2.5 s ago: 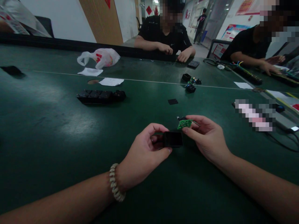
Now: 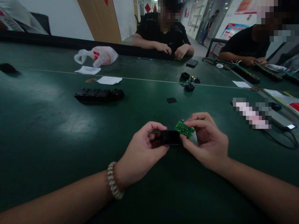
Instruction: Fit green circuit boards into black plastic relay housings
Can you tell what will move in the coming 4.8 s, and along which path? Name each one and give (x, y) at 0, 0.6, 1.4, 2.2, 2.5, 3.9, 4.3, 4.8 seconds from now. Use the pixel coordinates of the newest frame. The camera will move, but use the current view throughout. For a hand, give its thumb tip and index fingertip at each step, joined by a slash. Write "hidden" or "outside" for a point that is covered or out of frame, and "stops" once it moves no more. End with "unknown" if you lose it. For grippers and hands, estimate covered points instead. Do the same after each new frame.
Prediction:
right hand: (183, 135)/(184, 126) (181, 137)/(185, 126) (184, 134)/(181, 124) (187, 125)/(190, 126) stops

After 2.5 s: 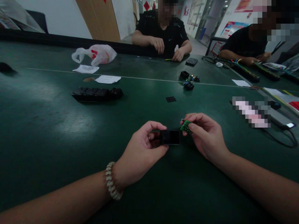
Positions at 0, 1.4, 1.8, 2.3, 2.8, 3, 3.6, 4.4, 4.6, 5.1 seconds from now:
right hand: (187, 125)/(189, 123) (186, 125)/(187, 122) (187, 127)/(185, 120) (188, 126)/(186, 121) (187, 125)/(186, 121) (188, 127)/(186, 121) (185, 127)/(185, 119) (184, 126)/(185, 118) (185, 126)/(185, 119) (184, 128)/(183, 115)

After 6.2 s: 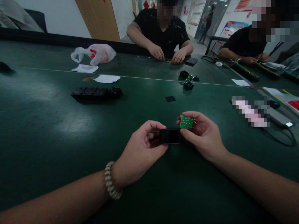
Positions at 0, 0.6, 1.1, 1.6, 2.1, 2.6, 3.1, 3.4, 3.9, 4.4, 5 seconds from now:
black plastic relay housing: (170, 136) (169, 136) (169, 136) (169, 136) (168, 136) (168, 136) (170, 134) (170, 136) (167, 139) (167, 146) (166, 152)
green circuit board with components: (186, 123) (181, 123) (184, 122) (185, 121) (177, 134) (175, 136) (179, 134) (179, 136) (181, 137) (176, 151) (170, 156)
left hand: (171, 147)/(166, 130) (171, 147)/(166, 130) (171, 147)/(166, 130) (171, 146)/(166, 130) (172, 147)/(166, 130) (172, 148)/(167, 131) (171, 142)/(171, 124) (168, 134)/(168, 126) (166, 132)/(166, 129) (168, 132)/(173, 136) (171, 131)/(174, 142)
right hand: (180, 131)/(182, 116) (180, 129)/(181, 118) (181, 129)/(183, 118) (181, 130)/(184, 119) (177, 143)/(178, 124) (174, 146)/(175, 135) (181, 141)/(178, 131) (184, 143)/(181, 136) (184, 145)/(184, 140) (182, 158)/(181, 159) (181, 162)/(175, 159)

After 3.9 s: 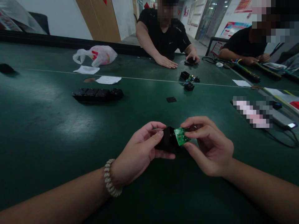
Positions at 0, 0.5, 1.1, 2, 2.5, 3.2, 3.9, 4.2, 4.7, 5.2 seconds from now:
black plastic relay housing: (167, 139) (167, 146) (167, 152) (168, 155) (169, 150) (176, 133) (178, 129) (172, 134) (168, 131) (167, 130)
green circuit board with components: (182, 136) (177, 150) (170, 156) (171, 155) (171, 149) hidden hidden (174, 133) (171, 132) (175, 132)
left hand: (166, 132)/(167, 129) (169, 131)/(174, 135) (172, 131)/(175, 142) (173, 132)/(176, 142) (168, 126)/(173, 140) (163, 126)/(169, 148) (175, 157)/(176, 137) (175, 144)/(171, 126) (172, 143)/(167, 126) (172, 139)/(166, 122)
right hand: (185, 145)/(185, 139) (182, 158)/(182, 159) (182, 162)/(175, 158) (184, 167)/(177, 156) (177, 160)/(171, 149) (182, 125)/(175, 131) (181, 129)/(180, 125) (179, 143)/(177, 126) (178, 139)/(174, 130) (180, 138)/(179, 128)

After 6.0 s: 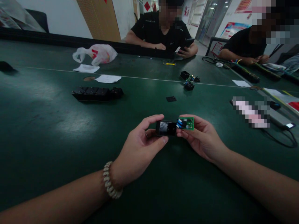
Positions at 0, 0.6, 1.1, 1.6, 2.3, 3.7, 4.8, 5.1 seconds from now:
black plastic relay housing: (166, 128) (167, 129) (167, 128) (170, 132) (167, 131) (165, 132) (166, 132) (168, 134)
green circuit board with components: (186, 124) (185, 128) (186, 127) (184, 129) (175, 131) (190, 114) (175, 138) (174, 137)
left hand: (169, 139)/(164, 118) (170, 139)/(167, 121) (164, 125)/(165, 120) (172, 139)/(171, 127) (162, 129)/(168, 121) (159, 131)/(165, 123) (159, 129)/(166, 122) (161, 131)/(168, 123)
right hand: (183, 128)/(182, 118) (180, 129)/(182, 119) (183, 125)/(184, 116) (184, 125)/(184, 123) (179, 136)/(175, 126) (190, 121)/(183, 119) (179, 144)/(180, 133) (179, 142)/(178, 133)

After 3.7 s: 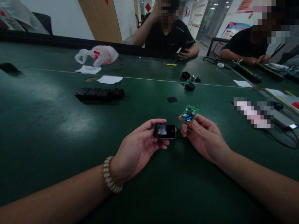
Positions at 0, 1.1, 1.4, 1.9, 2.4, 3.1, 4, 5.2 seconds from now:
black plastic relay housing: (165, 131) (166, 132) (167, 133) (167, 135) (169, 135) (169, 136) (172, 134) (173, 136)
green circuit board with components: (190, 114) (174, 137) (173, 136) (170, 136) (171, 135) (171, 134) hidden hidden
left hand: (159, 130)/(165, 122) (159, 129)/(166, 122) (161, 130)/(168, 122) (160, 131)/(168, 123) (162, 132)/(167, 124) (164, 131)/(170, 131) (170, 129)/(170, 128) (165, 125)/(167, 122)
right hand: (189, 121)/(183, 118) (178, 143)/(179, 132) (179, 141)/(177, 132) (176, 142)/(174, 133) (177, 144)/(172, 139) (178, 146)/(171, 139) (180, 134)/(175, 124) (180, 146)/(178, 129)

